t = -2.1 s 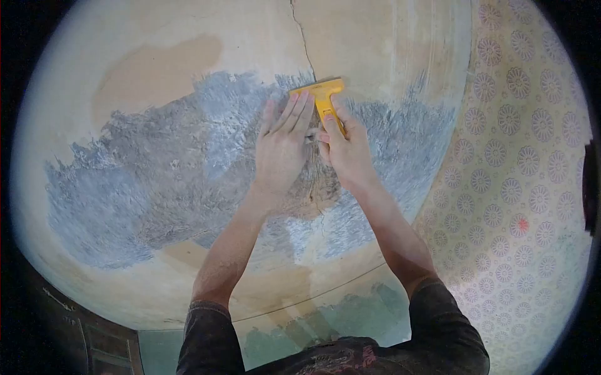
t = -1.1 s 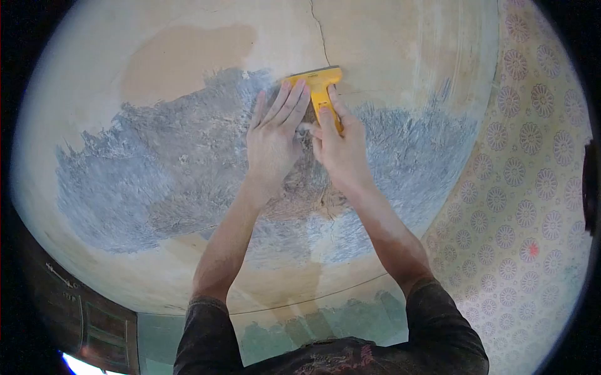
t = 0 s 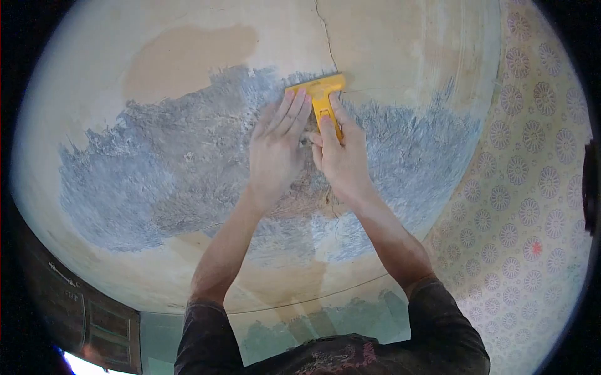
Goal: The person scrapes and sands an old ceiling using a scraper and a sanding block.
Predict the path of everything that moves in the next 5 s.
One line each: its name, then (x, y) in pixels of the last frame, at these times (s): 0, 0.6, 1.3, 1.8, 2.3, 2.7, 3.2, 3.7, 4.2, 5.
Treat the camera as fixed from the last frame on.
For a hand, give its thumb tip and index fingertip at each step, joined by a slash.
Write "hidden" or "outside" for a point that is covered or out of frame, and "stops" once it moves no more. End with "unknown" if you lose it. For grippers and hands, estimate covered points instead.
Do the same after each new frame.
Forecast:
yellow scraper: (321, 96) (321, 95) (320, 89) (309, 82) (313, 94) (320, 91) (320, 96) (342, 239) (360, 285) (306, 304)
folded gray-brown sandpaper: (304, 142) (300, 139) (308, 130) (297, 127) (298, 139) (304, 132) (307, 138) hidden hidden (279, 328)
left hand: (301, 135)/(304, 99) (299, 134)/(304, 99) (299, 126)/(305, 93) (292, 121)/(298, 89) (298, 124)/(300, 93) (301, 126)/(305, 97) (304, 131)/(304, 103) (317, 254)/(326, 234) (291, 317)/(297, 315) (285, 319)/(293, 323)
right hand: (320, 116)/(326, 96) (321, 119)/(325, 99) (327, 111)/(327, 94) (314, 106)/(319, 87) (315, 112)/(314, 90) (329, 110)/(329, 93) (325, 118)/(324, 100) (343, 243)/(337, 246) (357, 297)/(359, 305) (312, 317)/(316, 322)

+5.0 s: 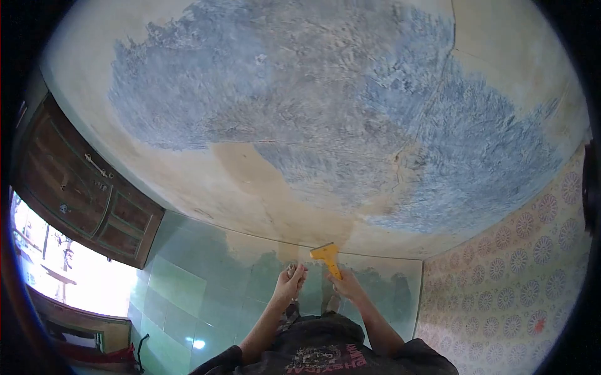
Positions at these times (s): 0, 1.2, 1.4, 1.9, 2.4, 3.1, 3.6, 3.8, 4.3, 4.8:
yellow scraper: (328, 257) (247, 241) (243, 239) (244, 236) (244, 209) (238, 195) (265, 195) (270, 173) (285, 155) (285, 152)
folded gray-brown sandpaper: (291, 271) (227, 244) (224, 241) (223, 236) (221, 210) (221, 191) (248, 193) (252, 176) (264, 162) (266, 159)
left hand: (301, 265)/(306, 272) (234, 241)/(238, 250) (232, 238)/(235, 247) (230, 232)/(234, 242) (229, 207)/(234, 216) (227, 185)/(230, 196) (257, 189)/(261, 198) (260, 169)/(264, 183) (271, 153)/(279, 168) (272, 149)/(281, 159)
right hand: (327, 273)/(328, 279) (242, 257)/(254, 256) (238, 253)/(249, 255) (238, 252)/(248, 250) (238, 229)/(250, 225) (230, 210)/(227, 218) (258, 205)/(253, 210) (267, 182)/(260, 189) (280, 168)/(283, 167) (277, 163)/(284, 160)

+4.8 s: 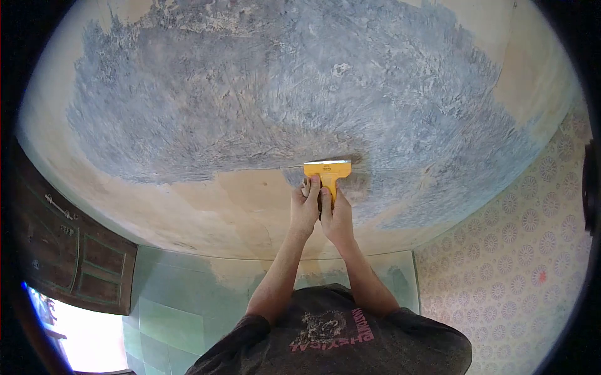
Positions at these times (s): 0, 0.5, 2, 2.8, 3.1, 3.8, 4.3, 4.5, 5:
yellow scraper: (329, 176) (334, 172) (377, 222) (375, 235) (370, 236) (395, 220) (491, 103) (489, 85) (473, 168)
folded gray-brown sandpaper: (306, 187) (311, 186) (353, 220) (354, 245) (347, 247) (370, 229) (469, 108) (465, 77) (448, 169)
left hand: (314, 175)/(323, 184) (315, 174)/(324, 183) (366, 216)/(363, 224) (366, 238)/(365, 246) (357, 238)/(359, 247) (382, 220)/(382, 226) (471, 99)/(479, 89) (464, 78)/(471, 71) (456, 159)/(449, 165)
right hand: (324, 191)/(325, 185) (329, 188)/(333, 182) (372, 228)/(366, 233) (375, 237)/(370, 250) (370, 241)/(364, 252) (390, 238)/(402, 226) (482, 135)/(496, 109) (482, 110)/(493, 85) (455, 183)/(453, 188)

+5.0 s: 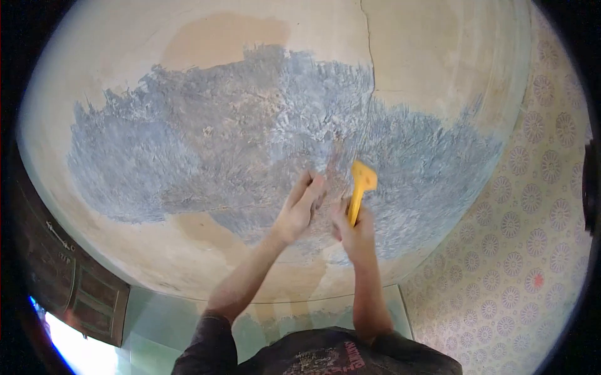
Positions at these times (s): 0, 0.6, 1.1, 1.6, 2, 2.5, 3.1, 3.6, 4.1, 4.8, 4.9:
yellow scraper: (361, 186) (326, 249) (313, 249) (295, 258) (293, 261) (326, 259) (310, 265) (298, 273) (307, 276) (322, 265) (321, 265)
folded gray-brown sandpaper: (317, 192) (311, 269) (302, 279) (286, 287) (280, 286) (298, 276) (284, 290) (272, 296) (277, 295) (291, 285) (291, 287)
left hand: (322, 180)/(322, 188) (298, 255)/(302, 260) (293, 286)/(295, 278) (278, 295)/(276, 290) (284, 288)/(275, 285) (298, 279)/(290, 282) (273, 290)/(270, 288) (265, 295)/(258, 291) (266, 297)/(258, 292) (268, 283)/(283, 276) (277, 285)/(281, 276)
right hand: (335, 206)/(339, 211) (315, 268)/(315, 273) (308, 268)/(300, 275) (295, 276)/(290, 286) (289, 279)/(291, 288) (305, 282)/(310, 282) (287, 289)/(295, 283) (282, 295)/(288, 295) (288, 291)/(295, 291) (299, 278)/(298, 279) (302, 279)/(299, 278)

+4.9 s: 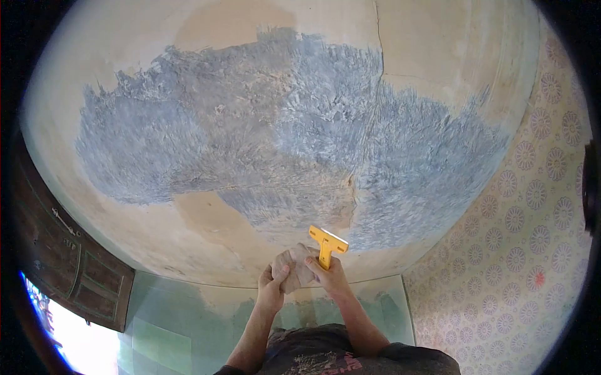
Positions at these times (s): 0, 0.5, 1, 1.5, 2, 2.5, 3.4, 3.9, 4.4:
yellow scraper: (327, 246) (330, 247) (319, 249) (321, 249) (332, 243) (331, 248) (334, 245) (341, 244) (364, 242)
folded gray-brown sandpaper: (296, 267) (299, 277) (295, 277) (297, 276) (304, 271) (305, 270) (303, 267) (293, 245) (217, 28)
left hand: (282, 265)/(287, 257) (280, 278)/(296, 267) (284, 274)/(277, 273) (287, 269)/(286, 267) (288, 268)/(286, 272) (289, 265)/(286, 265) (291, 266)/(297, 257) (283, 245)/(291, 234) (234, 46)/(239, 22)
right hand: (307, 259)/(305, 258) (312, 262)/(308, 254) (307, 264)/(302, 260) (310, 264)/(305, 263) (318, 258)/(315, 264) (320, 259)/(320, 267) (316, 258)/(311, 258) (327, 253)/(322, 249) (349, 252)/(342, 251)

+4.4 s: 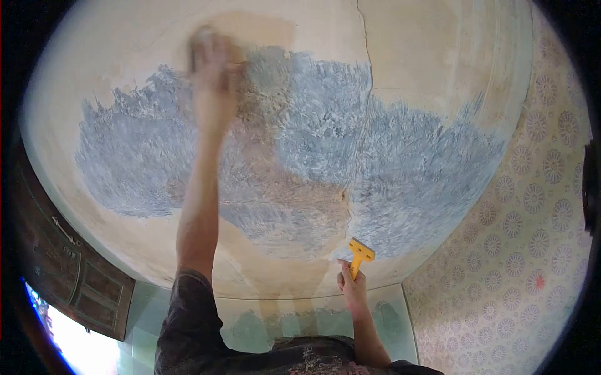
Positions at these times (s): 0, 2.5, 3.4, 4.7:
yellow scraper: (359, 255) (352, 248) (303, 262) (319, 268)
folded gray-brown sandpaper: (207, 49) (296, 181) (216, 230) (287, 208)
left hand: (224, 66)/(227, 42) (283, 196)/(294, 182) (216, 245)/(220, 229) (286, 224)/(297, 209)
right hand: (343, 265)/(336, 264) (340, 255)/(332, 259) (291, 269)/(285, 271) (308, 273)/(301, 276)

